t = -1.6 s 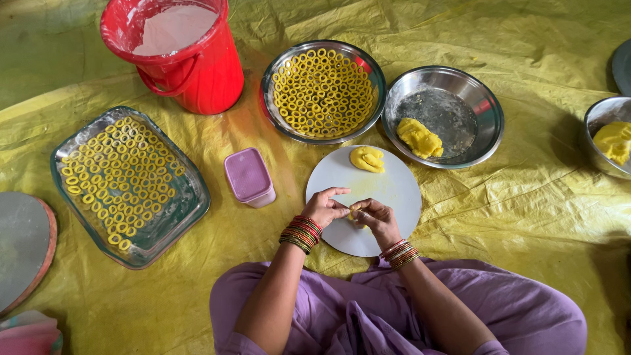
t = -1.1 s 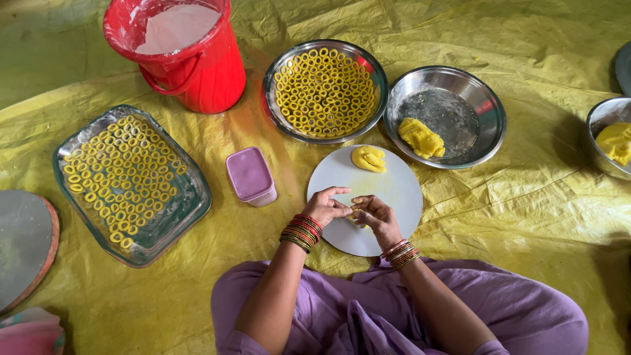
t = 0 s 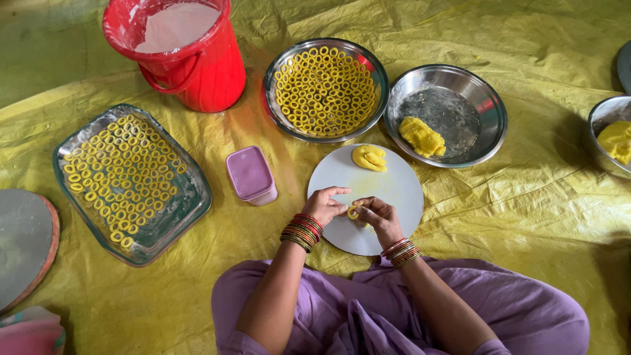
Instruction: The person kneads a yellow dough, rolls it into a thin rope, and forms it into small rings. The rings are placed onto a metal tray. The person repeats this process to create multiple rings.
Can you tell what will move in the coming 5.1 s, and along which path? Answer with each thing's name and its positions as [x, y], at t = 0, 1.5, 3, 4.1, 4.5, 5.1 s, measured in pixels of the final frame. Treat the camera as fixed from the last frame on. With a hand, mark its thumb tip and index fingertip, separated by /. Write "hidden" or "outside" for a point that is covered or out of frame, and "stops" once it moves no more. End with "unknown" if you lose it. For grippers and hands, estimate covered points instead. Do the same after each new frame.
small yellow dough ring: [354, 212] [341, 151] hidden hidden hidden hidden
thin yellow dough rope: hidden [377, 220] [377, 220] [358, 212] [360, 204] [363, 205]
left hand: [347, 208]/[351, 191] [257, 148]/[255, 139] [274, 143]/[275, 138] [361, 204]/[362, 194] [359, 199]/[362, 184] [361, 205]/[370, 190]
right hand: [359, 208]/[355, 206] [350, 149]/[347, 148] [349, 172]/[350, 168] [363, 225]/[360, 209] [367, 213]/[362, 208] [372, 209]/[366, 209]

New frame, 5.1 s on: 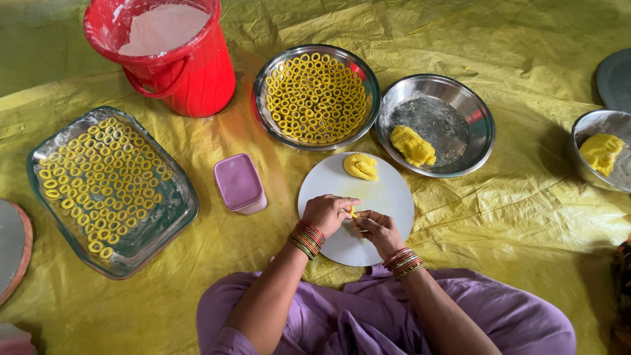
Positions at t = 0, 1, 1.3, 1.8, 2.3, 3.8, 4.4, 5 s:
left hand: [351, 214]/[361, 200] [347, 202]/[349, 190] [349, 206]/[353, 193] [346, 202]/[352, 193] [346, 200]/[352, 197] [252, 136]/[245, 129] [256, 139]/[248, 132] [263, 144]/[255, 136]
right hand: [362, 219]/[355, 218] [363, 215]/[360, 206] [365, 211]/[354, 207] [361, 215]/[354, 208] [360, 216]/[356, 214] [291, 125]/[293, 121] [299, 128]/[299, 125] [304, 130]/[303, 127]

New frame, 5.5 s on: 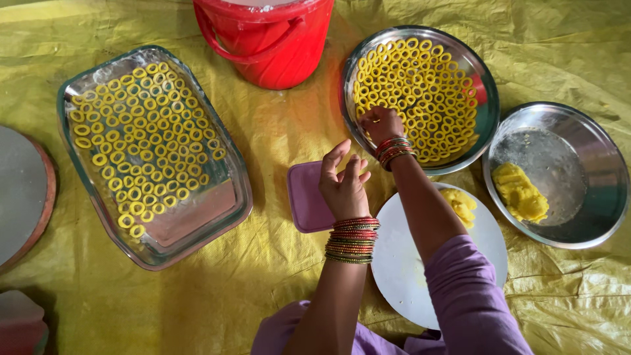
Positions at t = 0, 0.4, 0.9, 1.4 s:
right hand: [363, 121]/[365, 119] [368, 130]/[368, 129] [372, 130]/[373, 127] [367, 133]/[369, 132]

